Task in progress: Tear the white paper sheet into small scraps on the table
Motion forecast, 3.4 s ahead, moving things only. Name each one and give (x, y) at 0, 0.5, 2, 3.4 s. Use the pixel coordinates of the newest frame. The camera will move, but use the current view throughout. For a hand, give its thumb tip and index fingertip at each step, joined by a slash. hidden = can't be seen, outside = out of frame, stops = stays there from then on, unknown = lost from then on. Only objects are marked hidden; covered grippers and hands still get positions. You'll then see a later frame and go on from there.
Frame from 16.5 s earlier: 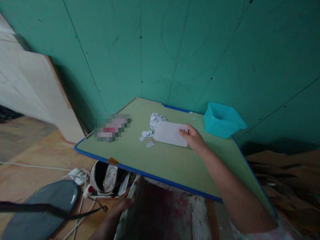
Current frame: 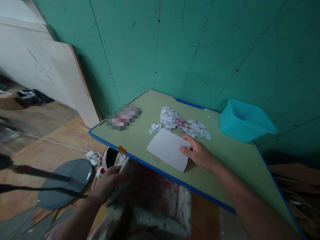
white plastic scraper card: (169, 149) (166, 154) (164, 155) (203, 131)
stained white rectangular bin: (150, 197) (156, 192) hidden hidden
right hand: (180, 148)/(179, 143) (177, 151)/(176, 147) (176, 154)/(176, 150) (212, 126)/(213, 123)

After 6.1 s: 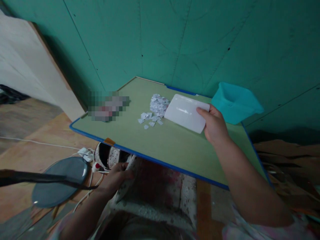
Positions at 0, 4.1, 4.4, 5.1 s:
white plastic scraper card: (186, 113) (158, 139) (156, 143) (159, 134)
stained white rectangular bin: (156, 193) (152, 187) (152, 186) (154, 186)
left hand: (135, 176)/(138, 173) (128, 176)/(133, 171) stops
right hand: (197, 110)/(196, 107) (170, 137)/(169, 134) (169, 140)/(169, 138) (173, 132)/(173, 127)

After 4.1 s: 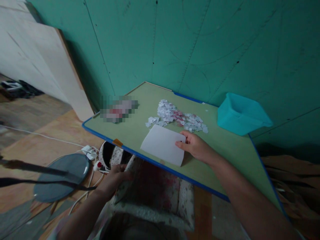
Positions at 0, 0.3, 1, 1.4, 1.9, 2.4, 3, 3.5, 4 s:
white plastic scraper card: (163, 145) (162, 148) (165, 139) (198, 120) (194, 122) (189, 126) (188, 125) (179, 133) (179, 133)
stained white rectangular bin: (154, 192) (155, 191) (157, 192) (161, 200) (159, 199) (153, 194) (155, 197) (149, 195) (151, 197)
small pink paper scrap: hidden hidden hidden (179, 124) (174, 127) (169, 131) (166, 144) stops
left hand: (132, 178)/(137, 174) (133, 178)/(139, 173) (135, 178)/(138, 176) (138, 181)/(140, 182) (138, 182)/(141, 182) (134, 181)/(136, 177) (136, 181)/(141, 175) (130, 179)/(133, 175) (131, 178)/(131, 173)
right hand: (176, 144)/(175, 140) (174, 147)/(175, 144) (180, 139)/(180, 134) (207, 118)/(208, 116) (203, 121)/(204, 119) (199, 123)/(200, 122) (198, 126)/(198, 122) (190, 132)/(189, 128) (189, 133)/(188, 127)

